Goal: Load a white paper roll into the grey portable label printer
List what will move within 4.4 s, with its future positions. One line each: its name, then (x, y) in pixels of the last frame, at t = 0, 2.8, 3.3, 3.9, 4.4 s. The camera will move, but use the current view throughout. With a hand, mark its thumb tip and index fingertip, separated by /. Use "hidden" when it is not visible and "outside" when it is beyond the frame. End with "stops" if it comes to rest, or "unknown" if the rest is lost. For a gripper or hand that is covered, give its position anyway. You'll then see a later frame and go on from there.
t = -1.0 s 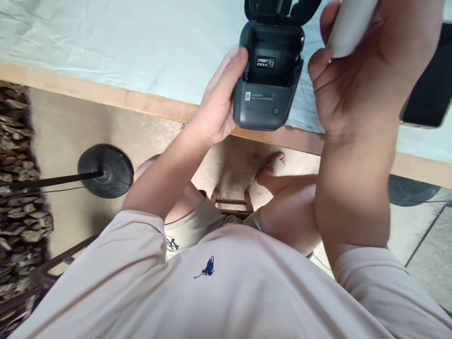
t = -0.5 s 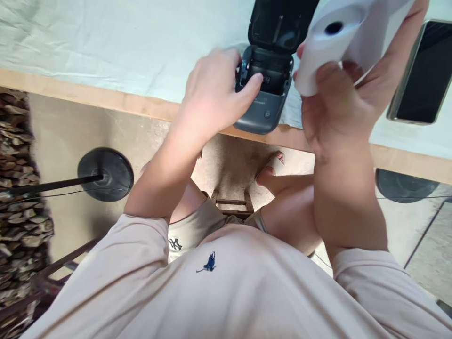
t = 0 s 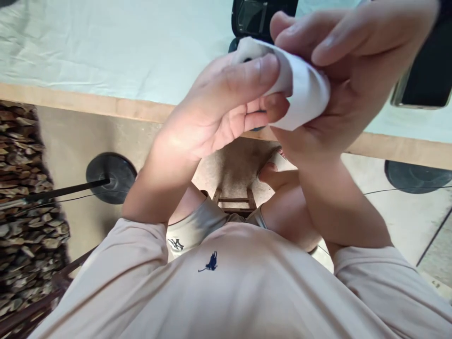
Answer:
white paper roll with small core: (282, 80) (266, 127) (262, 125) (256, 135) (214, 126)
left hand: (285, 52)/(295, 77) (242, 106)/(245, 154) (236, 119)/(253, 105) (250, 146)/(283, 104) (221, 160)/(225, 99)

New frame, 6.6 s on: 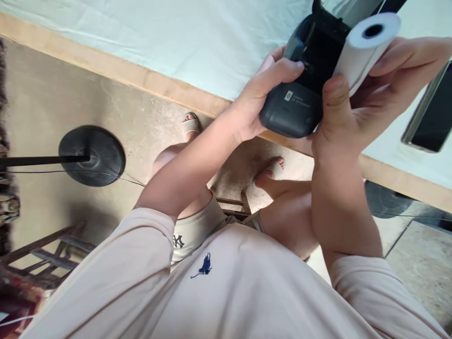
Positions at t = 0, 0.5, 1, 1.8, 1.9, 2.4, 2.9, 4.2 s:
white paper roll with small core: (363, 53) (336, 68) (353, 53) (349, 56) (354, 51) (348, 53) (329, 64) (326, 73)
left hand: (299, 66)/(300, 49) (299, 74)/(304, 57) (303, 78)/(302, 53) (305, 69)/(308, 52) (299, 75)/(310, 56) (303, 68)/(314, 54) (296, 69)/(309, 56) (301, 64)/(309, 55)
right hand: (337, 81)/(360, 75) (330, 77)/(349, 74) (339, 82)/(358, 87) (352, 80)/outside (348, 79)/(393, 18) (359, 72)/(365, 53) (334, 84)/(341, 76) (332, 97)/(338, 95)

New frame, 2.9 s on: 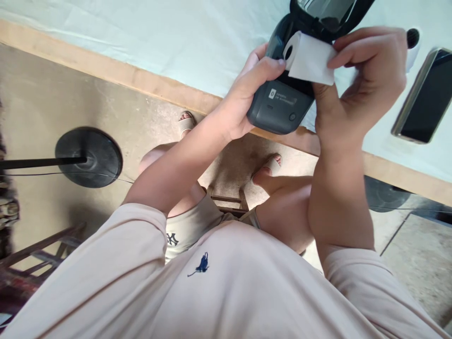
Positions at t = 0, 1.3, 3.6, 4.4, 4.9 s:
grey portable label printer: (287, 83) (289, 83) (310, 66) (312, 75) (299, 66)
white paper roll with small core: (309, 57) (307, 65) (302, 100) (302, 113) (287, 100)
left hand: (279, 64)/(291, 50) (283, 58)/(290, 49) (291, 104)/(302, 44) (299, 78)/(320, 37) (277, 53)/(309, 64)
right hand: (315, 77)/(322, 69) (313, 90)/(319, 88) (350, 62)/(356, 19) (324, 73)/(346, 24) unknown

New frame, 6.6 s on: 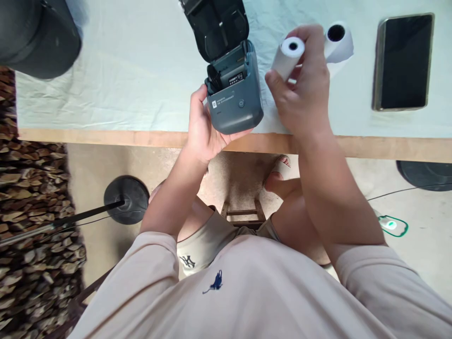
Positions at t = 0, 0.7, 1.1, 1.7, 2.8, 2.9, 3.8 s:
grey portable label printer: (234, 89) (240, 93) (243, 94) (247, 100) (237, 101) (239, 100) (240, 97)
white paper roll with small core: (287, 58) (277, 77) (277, 77) hidden hidden hidden hidden
white paper roll with wide black core: (337, 45) (328, 43) (330, 6) (251, 84) (234, 133) (236, 132) (234, 123)
left hand: (208, 81)/(242, 85) (213, 86)/(246, 95) (217, 85)/(250, 93) (222, 91)/(242, 83) (213, 97)/(244, 96) (215, 97)/(245, 99) (216, 92)/(245, 94)
right hand: (274, 80)/(281, 49) (315, 56)/(328, 33) (319, 35)/outside (258, 88)/(248, 78) (243, 112)/(227, 62) (246, 113)/(228, 60) (252, 112)/(234, 62)

